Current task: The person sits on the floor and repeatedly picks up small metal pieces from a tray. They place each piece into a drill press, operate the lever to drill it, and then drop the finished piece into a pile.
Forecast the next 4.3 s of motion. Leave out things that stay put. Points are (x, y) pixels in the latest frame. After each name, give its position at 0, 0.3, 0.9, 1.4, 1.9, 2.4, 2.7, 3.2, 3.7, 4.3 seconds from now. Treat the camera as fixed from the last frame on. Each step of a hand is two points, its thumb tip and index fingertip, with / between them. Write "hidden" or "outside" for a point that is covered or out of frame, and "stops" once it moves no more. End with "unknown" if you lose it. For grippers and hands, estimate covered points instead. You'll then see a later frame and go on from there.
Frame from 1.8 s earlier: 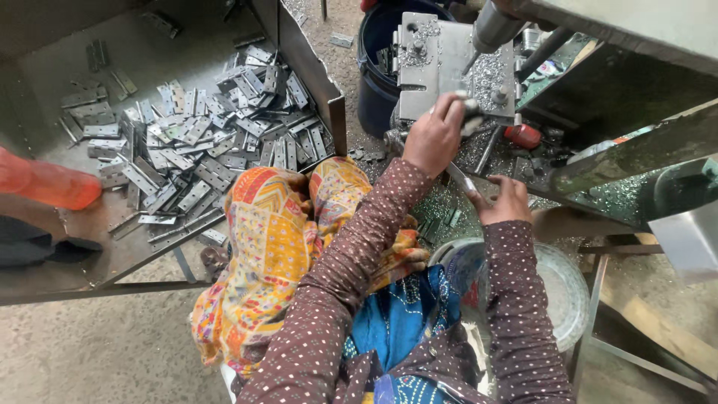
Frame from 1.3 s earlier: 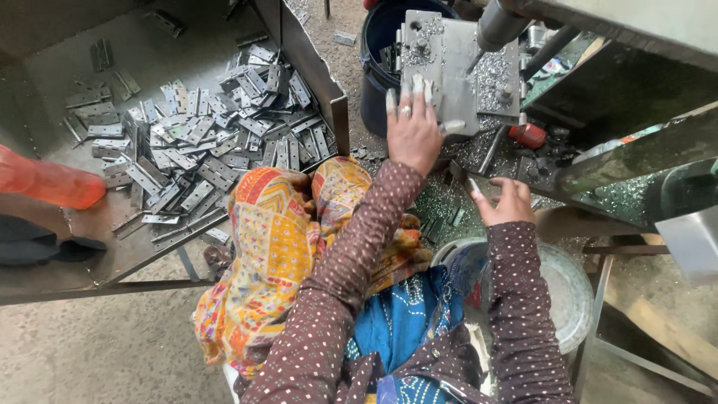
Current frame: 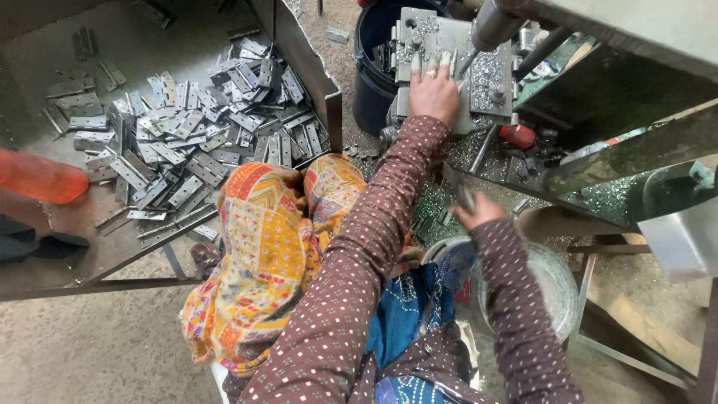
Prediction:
metal hinge: (451, 64) (451, 66) (449, 54) (449, 54) (449, 54) (449, 54) (449, 54) (454, 38) (452, 29) hidden
metal hinge: hidden hidden hidden hidden (370, 51) (444, 109) (451, 83) (453, 76) (450, 68) (453, 58)
left hand: (454, 91)/(449, 90) (447, 94)/(443, 92) (354, 100)/(342, 84) (267, 151)/(252, 140) (369, 79)/(359, 49) (445, 136)/(436, 118) (450, 110)/(446, 103) (450, 100)/(448, 96) (448, 104)/(445, 93) (454, 86)/(448, 92)

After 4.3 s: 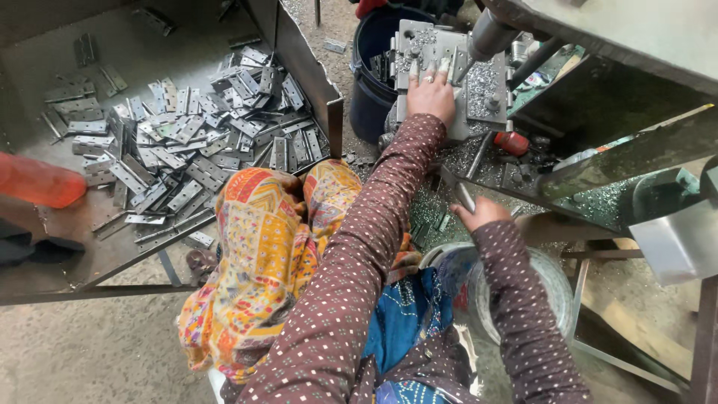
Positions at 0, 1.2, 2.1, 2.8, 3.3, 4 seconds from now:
drill press lever: (464, 198) (465, 196) (464, 200) (461, 199) (458, 204) (449, 204)
metal hinge: hidden (457, 134) (453, 123) (448, 81) (444, 75) (447, 63)
left hand: (452, 92)/(446, 98) (450, 147)/(453, 136) (451, 142)/(448, 123) (448, 106)/(442, 98) (439, 102)/(438, 99) (268, 156)/(252, 148)
right hand: (452, 210)/(471, 212) (453, 208)/(474, 210) (452, 209)/(472, 209) (451, 212)/(468, 216) (448, 216)/(468, 218) (438, 217)/(460, 219)

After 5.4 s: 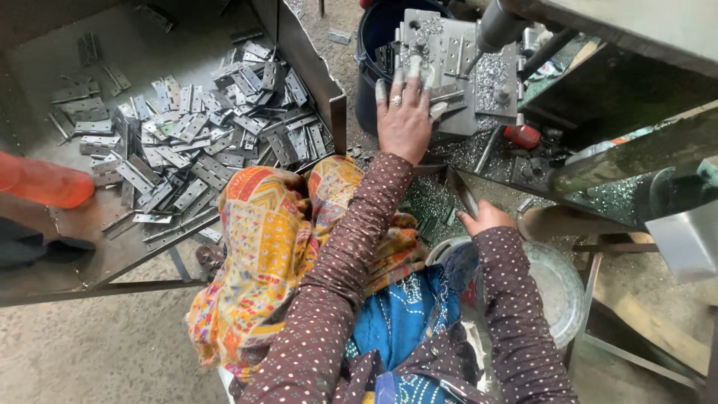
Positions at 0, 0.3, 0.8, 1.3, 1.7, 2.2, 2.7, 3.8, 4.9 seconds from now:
drill press lever: (468, 203) (473, 198) (469, 214) (461, 216) (469, 204) (468, 203) (474, 200) (471, 197) (469, 205)
metal hinge: (458, 57) (458, 57) (458, 57) (458, 57) (458, 42) (458, 28) hidden hidden hidden
metal hinge: (445, 97) (459, 116) (458, 94) (454, 89) (457, 75) (456, 59) hidden hidden hidden
metal hinge: hidden hidden hidden hidden hidden hidden (460, 115) (458, 95) (455, 74)
left hand: (425, 109)/(422, 82) (449, 148)/(446, 127) (451, 120)/(452, 114) (449, 117)/(448, 107) (459, 105)/(452, 100) (455, 97)/(450, 97) (455, 144)/(455, 131) (451, 115)/(452, 101) (450, 104)/(448, 99)
right hand: (458, 214)/(479, 214) (460, 209)/(483, 211) (455, 218)/(477, 223) (451, 224)/(468, 224) (462, 215)/(478, 223) (459, 217)/(477, 221) (464, 207)/(484, 205) (462, 208)/(482, 207) (459, 214)/(475, 214)

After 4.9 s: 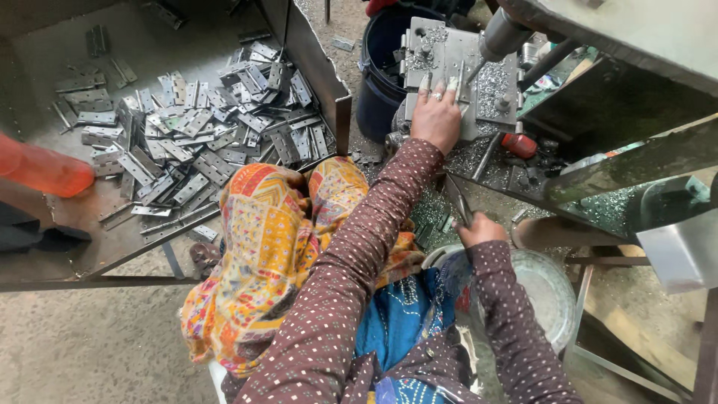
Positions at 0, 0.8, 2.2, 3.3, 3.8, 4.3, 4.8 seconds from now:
metal hinge: (459, 82) (454, 82) (450, 49) stops
left hand: (452, 110)/(451, 106) (453, 111)/(450, 102) (262, 148)/(250, 136) (319, 209)/(302, 180) unknown
right hand: (454, 219)/(470, 220) (460, 222)/(477, 219) (448, 215)/(468, 220) (258, 274)/(275, 263) (188, 351)/(203, 334) (236, 291)/(248, 279) (342, 188)/(351, 185)

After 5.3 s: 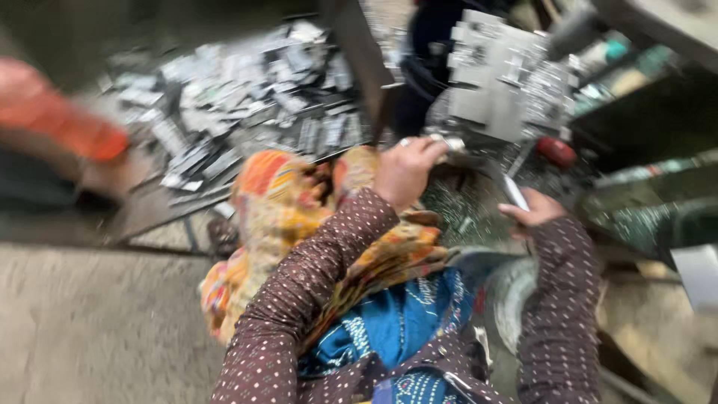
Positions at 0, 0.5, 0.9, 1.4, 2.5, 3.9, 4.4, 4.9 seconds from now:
drill press lever: (515, 193) (538, 202) (538, 214) (509, 227) (514, 234) (529, 221) (520, 219) (510, 223)
metal hinge: (516, 63) (516, 63) (516, 63) (545, 69) hidden hidden hidden hidden
metal hinge: (449, 147) (531, 115) (541, 113) (537, 99) (540, 90) hidden hidden hidden
left hand: (434, 159)/(451, 145) (521, 139)/(524, 120) (536, 137)/(529, 124) (526, 126)/(525, 122) (525, 121)/(524, 122) (522, 136)/(519, 127) (527, 125)/(523, 122) (527, 121)/(522, 119)
right hand: (504, 208)/(513, 204) (511, 221)/(537, 211) (510, 231)/(535, 222) (489, 243)/(509, 245) (498, 238)/(514, 242) (531, 220)/(546, 218) (498, 235)/(522, 236) (495, 238)/(514, 238)

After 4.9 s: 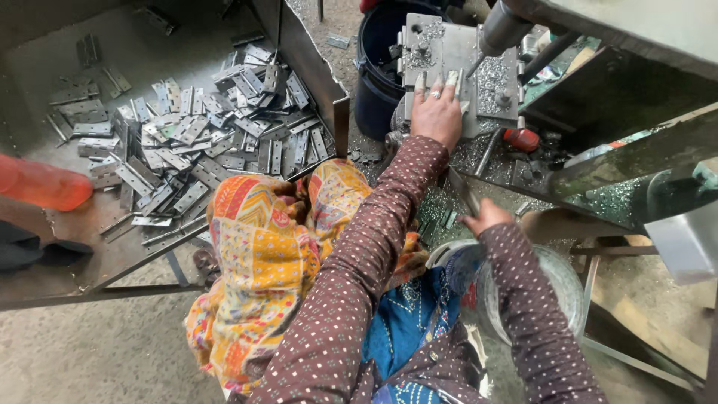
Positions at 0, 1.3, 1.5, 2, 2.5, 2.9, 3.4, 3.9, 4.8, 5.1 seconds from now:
drill press lever: (470, 202) (457, 187) stops
orange patterned cloth: (280, 256) (280, 256) (311, 257) (327, 276) (277, 270) (272, 259) (288, 265) (302, 253) stops
left hand: (457, 102)/(454, 99) (300, 198)/(310, 180) (244, 245)/(246, 224) (315, 277)/(319, 259) (343, 282)/(345, 261) (244, 254)/(237, 238) (150, 200)/(108, 194) (137, 157)/(109, 147) (180, 199)/(167, 187) (187, 201)/(166, 191)
right hand: (462, 216)/(480, 211) (453, 251)/(449, 233) (417, 263)/(404, 253) (489, 308)/(485, 298) (399, 288)/(386, 274) (313, 294)/(313, 285) (334, 273)/(334, 284) (333, 273)/(331, 285) (331, 270)/(328, 279) (332, 270)/(328, 279)

